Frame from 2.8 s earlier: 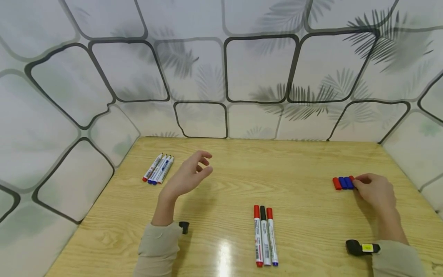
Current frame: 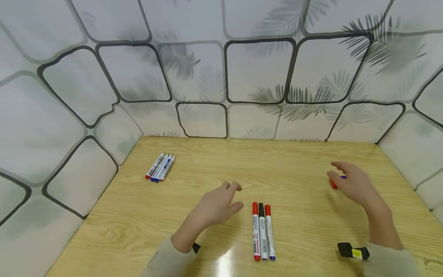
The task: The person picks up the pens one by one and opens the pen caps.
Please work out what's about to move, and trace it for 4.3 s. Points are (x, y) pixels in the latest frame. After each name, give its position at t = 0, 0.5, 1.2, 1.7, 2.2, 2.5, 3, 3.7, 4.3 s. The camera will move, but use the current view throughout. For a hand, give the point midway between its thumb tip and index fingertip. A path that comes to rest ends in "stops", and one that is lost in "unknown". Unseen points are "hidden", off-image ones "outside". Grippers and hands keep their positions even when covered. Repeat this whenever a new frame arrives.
white marker with red end: (256, 235) (256, 235) (256, 235) (251, 232) (235, 217) (230, 210) (229, 186) (232, 174) (242, 178)
red marker cap: (255, 209) (255, 209) (256, 208) (254, 207) (245, 197) (244, 193) (241, 169) (247, 157) (265, 172)
left hand: (241, 197) (255, 214) (256, 221) (251, 226) (236, 213) (233, 208) (232, 184) (237, 172) (246, 178)
right hand: (328, 167) (309, 171) (300, 177) (300, 178) unknown

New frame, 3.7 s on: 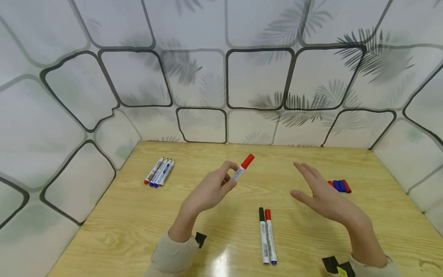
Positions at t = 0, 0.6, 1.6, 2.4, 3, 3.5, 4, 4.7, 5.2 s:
white marker with red end: (234, 177) (244, 181) (249, 181) (250, 185) (252, 187) (211, 165) (212, 165) (202, 158) (197, 153)
red marker cap: (248, 161) (266, 175) (273, 186) (273, 188) (273, 188) (307, 170) (310, 168) (312, 170) (313, 170)
left hand: (238, 176) (248, 182) (248, 182) (255, 189) (250, 189) (207, 168) (211, 167) (204, 160) (198, 156)
right hand: (291, 177) (275, 175) (263, 190) (268, 192) (266, 193) (305, 171) stops

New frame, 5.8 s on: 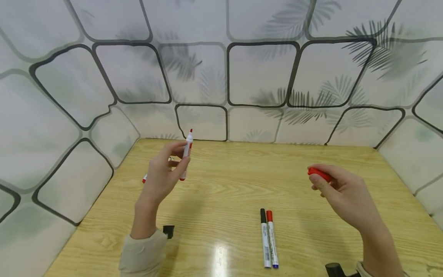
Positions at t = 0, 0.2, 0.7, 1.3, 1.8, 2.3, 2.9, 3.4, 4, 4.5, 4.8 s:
white marker with red end: (187, 155) (185, 156) (180, 156) (176, 157) (177, 159) (176, 166) stops
red marker cap: (318, 173) (319, 174) (319, 172) (319, 173) (320, 173) (321, 173) (323, 173) (324, 173) (326, 174) (329, 174) (329, 171)
left hand: (189, 153) (186, 151) (180, 147) (179, 147) (181, 149) (181, 157) (177, 161) stops
right hand: (308, 173) (308, 174) (308, 173) (309, 173) (309, 173) (310, 173) (312, 173) (313, 172) (322, 172) stops

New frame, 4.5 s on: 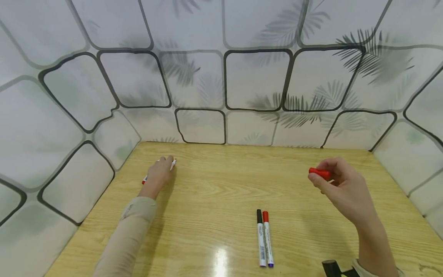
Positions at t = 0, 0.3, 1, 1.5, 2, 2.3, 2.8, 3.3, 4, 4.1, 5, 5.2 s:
red marker cap: (320, 174) (320, 171) (336, 163) (344, 162) (347, 158) (350, 158) (358, 159) (365, 164) (359, 178) (357, 179) (350, 187) (350, 187)
left hand: (172, 165) (173, 164) (174, 166) (175, 163) (176, 152) (175, 150) (177, 149) (178, 153) (179, 154) stops
right hand: (313, 173) (312, 171) (330, 159) (343, 159) (343, 156) (348, 155) (356, 155) (365, 159) (358, 175) (357, 177) (355, 186) (354, 186)

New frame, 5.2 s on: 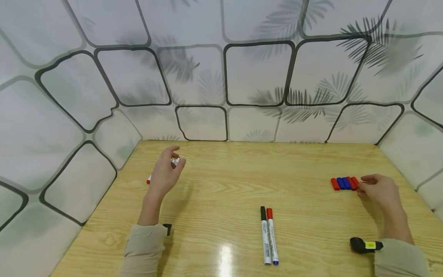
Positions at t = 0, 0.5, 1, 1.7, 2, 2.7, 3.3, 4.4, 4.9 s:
white marker with black cap: (265, 235) (265, 235) (265, 235) (265, 235) (265, 235) (265, 235) (265, 235) (262, 236) (246, 231)
left hand: (182, 152) (183, 153) (183, 154) (187, 155) (198, 159) (236, 177) (259, 212) (257, 229) (248, 229)
right hand: (360, 182) (360, 182) (361, 182) (366, 177) (366, 169) (324, 168) (293, 175) (290, 184) (290, 184)

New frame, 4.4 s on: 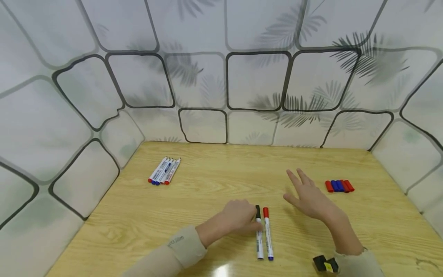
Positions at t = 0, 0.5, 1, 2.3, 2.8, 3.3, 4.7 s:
white marker with black cap: (259, 232) (243, 228) (234, 219) (241, 188) (239, 181) (242, 178) (256, 192)
left hand: (254, 225) (245, 225) (238, 216) (249, 183) (245, 179) (246, 180) (255, 192)
right hand: (285, 183) (285, 183) (287, 183) (279, 180) (276, 180) (277, 181) (267, 190)

